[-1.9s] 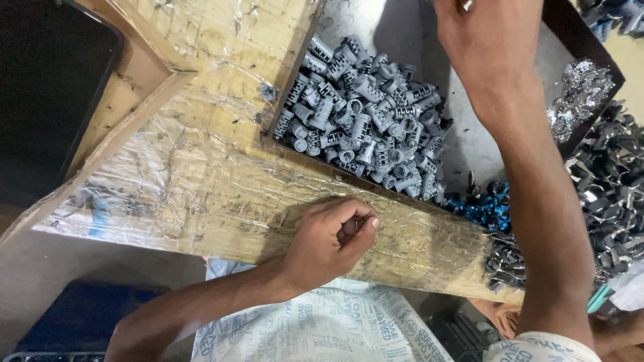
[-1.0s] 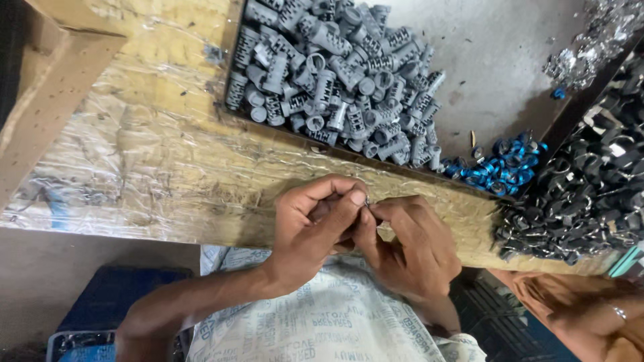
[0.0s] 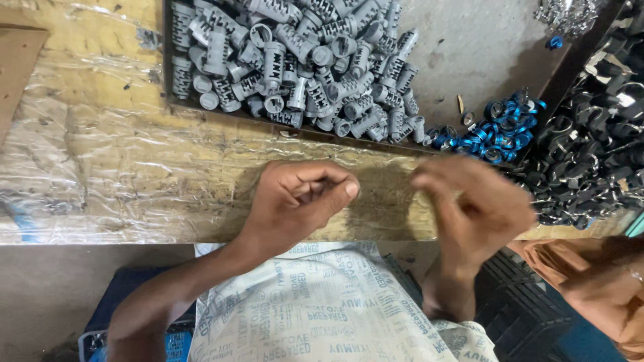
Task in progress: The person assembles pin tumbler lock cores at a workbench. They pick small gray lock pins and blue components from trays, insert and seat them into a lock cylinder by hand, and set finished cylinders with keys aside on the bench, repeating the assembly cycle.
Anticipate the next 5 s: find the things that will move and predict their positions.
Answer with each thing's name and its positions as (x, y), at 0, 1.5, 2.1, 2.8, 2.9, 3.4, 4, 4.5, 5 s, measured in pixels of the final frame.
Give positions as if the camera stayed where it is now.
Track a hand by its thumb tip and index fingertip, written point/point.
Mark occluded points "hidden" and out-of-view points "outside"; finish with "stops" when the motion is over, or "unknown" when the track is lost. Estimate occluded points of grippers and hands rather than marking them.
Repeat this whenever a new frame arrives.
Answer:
gray slotted lock cylinder: hidden (374, 205) (349, 199) (362, 195) (362, 194) (361, 192) (354, 198) (328, 240) (353, 229)
blue lock cap: hidden hidden hidden (487, 52) (483, 54) (475, 68) (402, 168) (335, 243) (354, 230)
left hand: (352, 190)/(356, 190) (366, 204)/(358, 200) (349, 195)/(353, 193) (357, 190)/(360, 193) (358, 190)/(359, 193) (357, 188)/(358, 189) (345, 195)/(352, 190) (326, 241)/(330, 221) (359, 234)/(359, 229)
right hand: (401, 165)/(413, 151) (364, 207)/(382, 194) (443, 144)/(457, 134) (490, 91)/(504, 68) (500, 72)/(514, 48) (480, 80)/(484, 68) (414, 165)/(420, 157) (337, 271)/(358, 241) (368, 249)/(386, 241)

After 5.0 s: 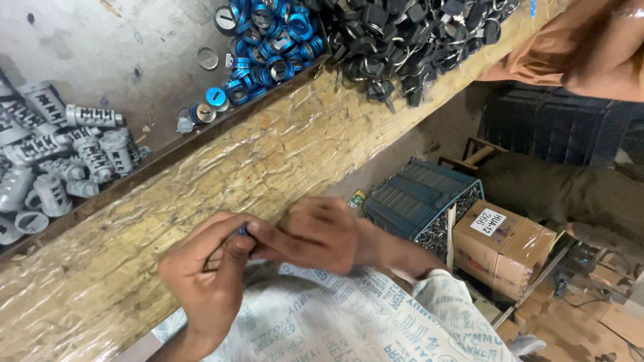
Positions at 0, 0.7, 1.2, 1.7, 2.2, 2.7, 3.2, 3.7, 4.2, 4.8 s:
gray slotted lock cylinder: (240, 232) (194, 233) (210, 221) (223, 219) (234, 214) hidden hidden hidden hidden hidden
blue lock cap: (243, 230) (205, 227) (221, 215) (229, 215) (240, 211) (234, 214) (225, 206) (223, 208) (234, 204) (201, 211)
pair of black-headed keys on a ring: hidden (417, 112) (264, 152) (235, 201) (243, 205) (245, 198) (238, 189) (270, 162) (246, 170) (227, 147)
left hand: (248, 232)/(251, 224) (209, 223)/(212, 217) (220, 227)/(234, 208) (232, 220)/(236, 208) (238, 212)/(248, 205) (232, 219)/(227, 199) (219, 214)/(219, 194) (224, 208)/(224, 197) (235, 207)/(233, 191) (201, 212)/(212, 197)
right hand: (278, 233)/(280, 218) (429, 109)/(436, 99) (285, 149)/(263, 144) (253, 206)/(256, 199) (258, 215)/(255, 212) (259, 199)/(260, 190) (256, 190)/(255, 186) (285, 162)/(276, 147) (260, 181)/(257, 160) (237, 160)/(233, 143)

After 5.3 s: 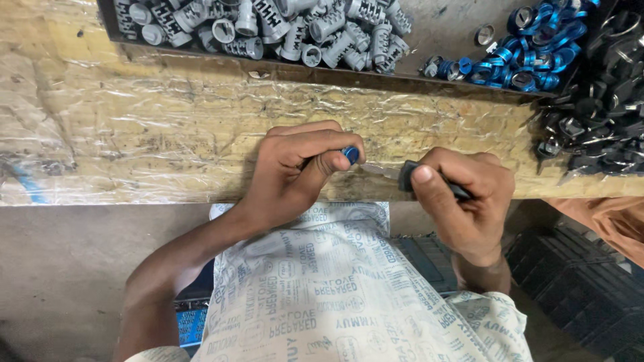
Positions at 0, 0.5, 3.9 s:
blue lock cap: (350, 155) (372, 178) (381, 135)
pair of black-headed keys on a ring: (413, 177) (385, 187) (400, 137)
left hand: (352, 160)/(359, 151) (363, 178)/(372, 171) (335, 124)/(330, 128)
right hand: (420, 166)/(421, 191) (396, 194)/(408, 207) unknown

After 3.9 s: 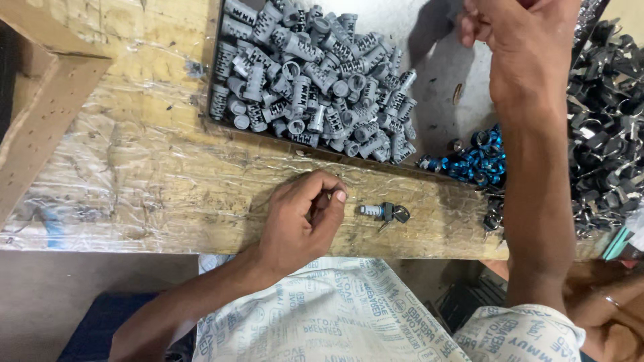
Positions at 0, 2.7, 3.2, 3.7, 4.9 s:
left hand: (343, 195)/(338, 198) (351, 187)/(349, 189) (349, 181)/(347, 183) (328, 178)/(332, 182) (355, 203)/(357, 202)

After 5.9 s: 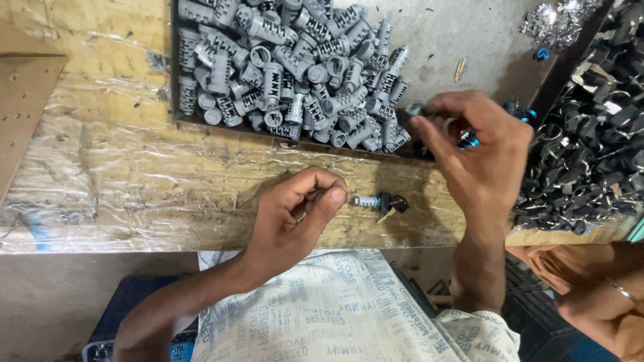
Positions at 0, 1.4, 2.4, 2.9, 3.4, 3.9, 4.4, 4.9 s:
gray slotted lock cylinder: (415, 110) (377, 217) (358, 216) (376, 224) (380, 231) (385, 237) (347, 216) (345, 205)
left hand: (340, 195)/(342, 201) (370, 215)/(361, 221) (339, 201)/(341, 209) (361, 216)/(355, 216) (368, 222)/(363, 219) (368, 234)/(379, 220) (341, 208)/(346, 199) (338, 205)/(338, 198)
right hand: (414, 117)/(425, 101) (365, 221)/(386, 209) (345, 227)/(370, 213) (357, 222)/(385, 218) (355, 229)/(384, 222) (360, 232)/(384, 222) (375, 214)/(395, 191) (466, 106)/(476, 97)

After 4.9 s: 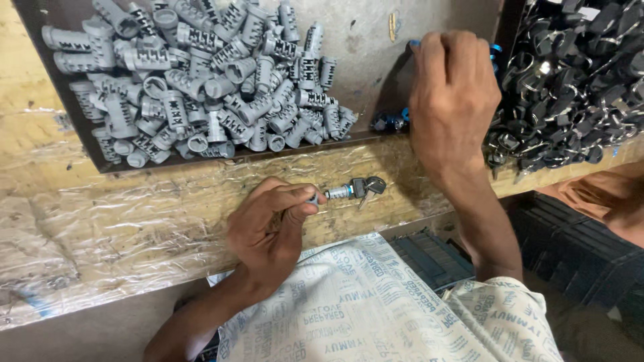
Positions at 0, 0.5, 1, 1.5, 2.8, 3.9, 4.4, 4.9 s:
blue lock cap: (349, 190) (349, 190) (349, 190) (349, 190) (359, 158) (303, 199) (285, 200) (282, 184)
pair of black-headed keys on a ring: (367, 187) (367, 187) (367, 187) (367, 187) (354, 180) (309, 214) (294, 208) (289, 188)
gray slotted lock cylinder: (313, 198) (315, 194) (346, 222) hidden (270, 213) hidden hidden hidden
blue lock cap: (414, 45) (384, 131) (353, 218) hidden (277, 211) (288, 198) (270, 186) (279, 171)
left hand: (310, 199)/(308, 192) (314, 194)/(311, 189) (342, 224)/(343, 216) (327, 250)/(330, 234) (286, 215)/(283, 202) (290, 203)/(292, 191) (271, 189)/(276, 175) (277, 175)/(286, 166)
right hand: (422, 56)/(428, 42) (404, 40)/(422, 54) (355, 221)/(357, 210) (315, 266)/(338, 248) (355, 183)/(354, 182) (312, 202)/(322, 207) (289, 193)/(302, 199) (291, 180)/(303, 183)

